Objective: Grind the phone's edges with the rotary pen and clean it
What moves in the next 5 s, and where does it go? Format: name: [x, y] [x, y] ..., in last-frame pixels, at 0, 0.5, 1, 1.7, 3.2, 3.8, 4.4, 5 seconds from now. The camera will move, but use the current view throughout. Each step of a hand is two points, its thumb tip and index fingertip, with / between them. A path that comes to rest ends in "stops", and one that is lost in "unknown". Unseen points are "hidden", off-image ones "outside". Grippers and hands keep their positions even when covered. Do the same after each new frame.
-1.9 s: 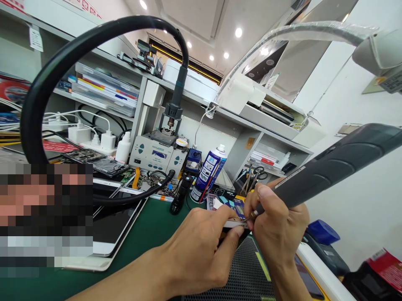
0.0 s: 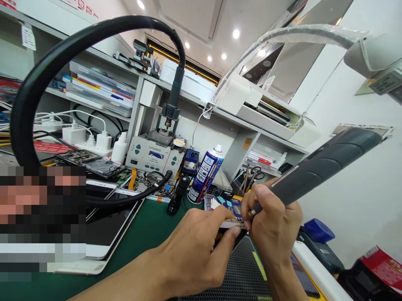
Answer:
white smartphone: [229, 229] [228, 228] [227, 228] [218, 229] [195, 217] [191, 221] [189, 240] [187, 241]
gray rotary grinding pen: [315, 170] [319, 169] [308, 175] [270, 222] [232, 240] stops
white cleaning brush: hidden hidden hidden hidden [221, 222] [237, 208] [229, 225] [236, 227]
left hand: [233, 232]/[239, 234] [233, 232]/[240, 232] [238, 233]/[240, 236] [233, 214]/[224, 207] [205, 222]/[197, 220] [202, 218]/[191, 219] [203, 235]/[196, 238] [201, 236]/[196, 237]
right hand: [254, 185]/[259, 204] [255, 186]/[258, 203] [278, 171]/[271, 188] [249, 218]/[244, 203] [235, 227]/[233, 232] [244, 218]/[234, 215] [236, 227]/[229, 225] [241, 228]/[236, 230]

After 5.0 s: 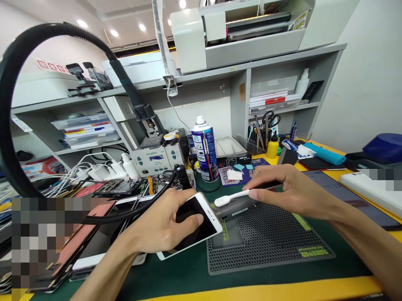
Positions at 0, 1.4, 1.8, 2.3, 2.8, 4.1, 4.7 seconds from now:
white smartphone: [190, 225] [189, 227] [188, 229] [188, 230] [189, 234] [184, 235] [185, 234]
white cleaning brush: [244, 194] [256, 181] [228, 206] [235, 190] [223, 213] [236, 215] [230, 222]
left hand: [202, 216]/[203, 217] [204, 217]/[204, 219] [204, 215]/[205, 217] [206, 215]/[207, 216] [208, 217]/[202, 222] [203, 200]/[201, 216] [202, 195]/[197, 213]
right hand: [248, 193]/[246, 196] [251, 193]/[248, 196] [221, 240]/[222, 222] [224, 202]/[228, 214] [214, 223]/[225, 226] [234, 209]/[248, 211] [227, 219]/[242, 219]

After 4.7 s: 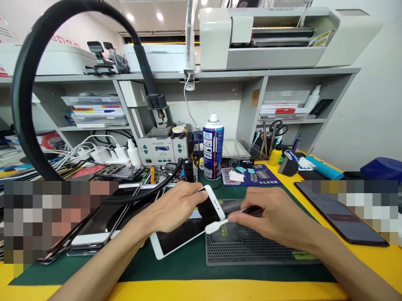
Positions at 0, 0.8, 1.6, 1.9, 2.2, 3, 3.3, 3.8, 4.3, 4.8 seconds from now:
white smartphone: [188, 224] [191, 226] [196, 226] [197, 231] [195, 232] [204, 222] [215, 229] [226, 151] [207, 177] [205, 181]
white cleaning brush: [232, 218] [251, 180] [248, 206] [252, 218] [265, 166] hidden hidden hidden [286, 194] [286, 194]
left hand: [209, 189]/[201, 206] [211, 191]/[203, 209] [208, 195]/[196, 214] [210, 200]/[199, 219] [208, 197]/[192, 214] [219, 183]/[207, 202] [240, 186]/[231, 204] [194, 121]/[209, 126] [191, 148]/[213, 152] [184, 153]/[212, 156]
right hand: [231, 215]/[243, 217] [248, 179]/[256, 184] [243, 203]/[248, 209] [248, 207]/[253, 214] [263, 166]/[264, 182] [239, 170]/[241, 210] [231, 210]/[248, 219] [253, 153]/[245, 184] [234, 204]/[225, 215] [233, 199]/[235, 190]

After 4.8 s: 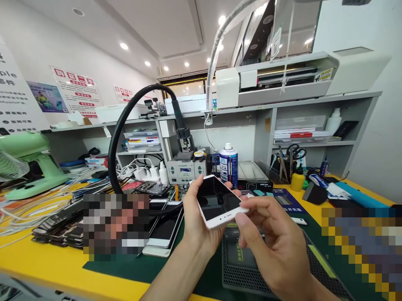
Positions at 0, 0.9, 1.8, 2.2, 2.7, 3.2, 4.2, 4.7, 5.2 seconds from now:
white smartphone: [219, 201] [213, 202] [214, 203] [215, 201] [216, 200] [214, 199] [216, 199] [217, 200] [210, 201]
left hand: [203, 177]/[224, 181] [203, 175]/[218, 176] [204, 176]/[221, 179] [204, 177]/[224, 180] [202, 175]/[224, 181] [200, 175]/[226, 179] [197, 176]/[226, 184] [200, 176]/[226, 182] [200, 175]/[228, 172]
right hand: [240, 217]/[241, 209] [228, 229]/[239, 212] [234, 224]/[240, 213] [241, 219]/[239, 214] [241, 215]/[234, 205] [239, 218]/[230, 202] [224, 247]/[215, 220] [218, 259]/[204, 233] [234, 254]/[215, 234]

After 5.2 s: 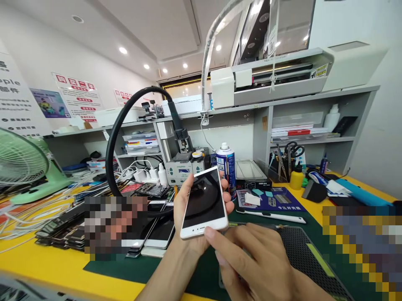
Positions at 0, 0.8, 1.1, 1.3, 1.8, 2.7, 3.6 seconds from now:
white smartphone: [205, 201] [216, 202] [213, 205] [214, 208] [227, 231] [234, 217] [236, 228]
left hand: [196, 176]/[223, 172] [210, 179]/[220, 184] [207, 180]/[217, 188] [208, 180]/[216, 190] [226, 195]/[233, 206] [244, 214]/[248, 206] [256, 235]/[246, 232]
right hand: [227, 254]/[207, 234] [241, 251]/[227, 245] [238, 252]/[223, 245] [240, 260]/[223, 245] [256, 245]/[235, 213] [270, 234]/[264, 201] [259, 227]/[242, 208]

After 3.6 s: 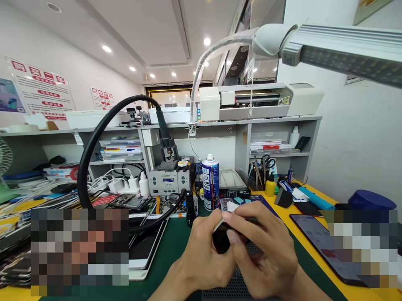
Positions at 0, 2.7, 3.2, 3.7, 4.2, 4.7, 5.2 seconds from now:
white smartphone: [220, 237] hidden hidden [219, 202] [208, 184] [207, 191] [224, 209]
left hand: [237, 242]/[229, 240] outside outside outside [197, 175]/[201, 169] [189, 172]/[212, 171] [206, 183]/[230, 183]

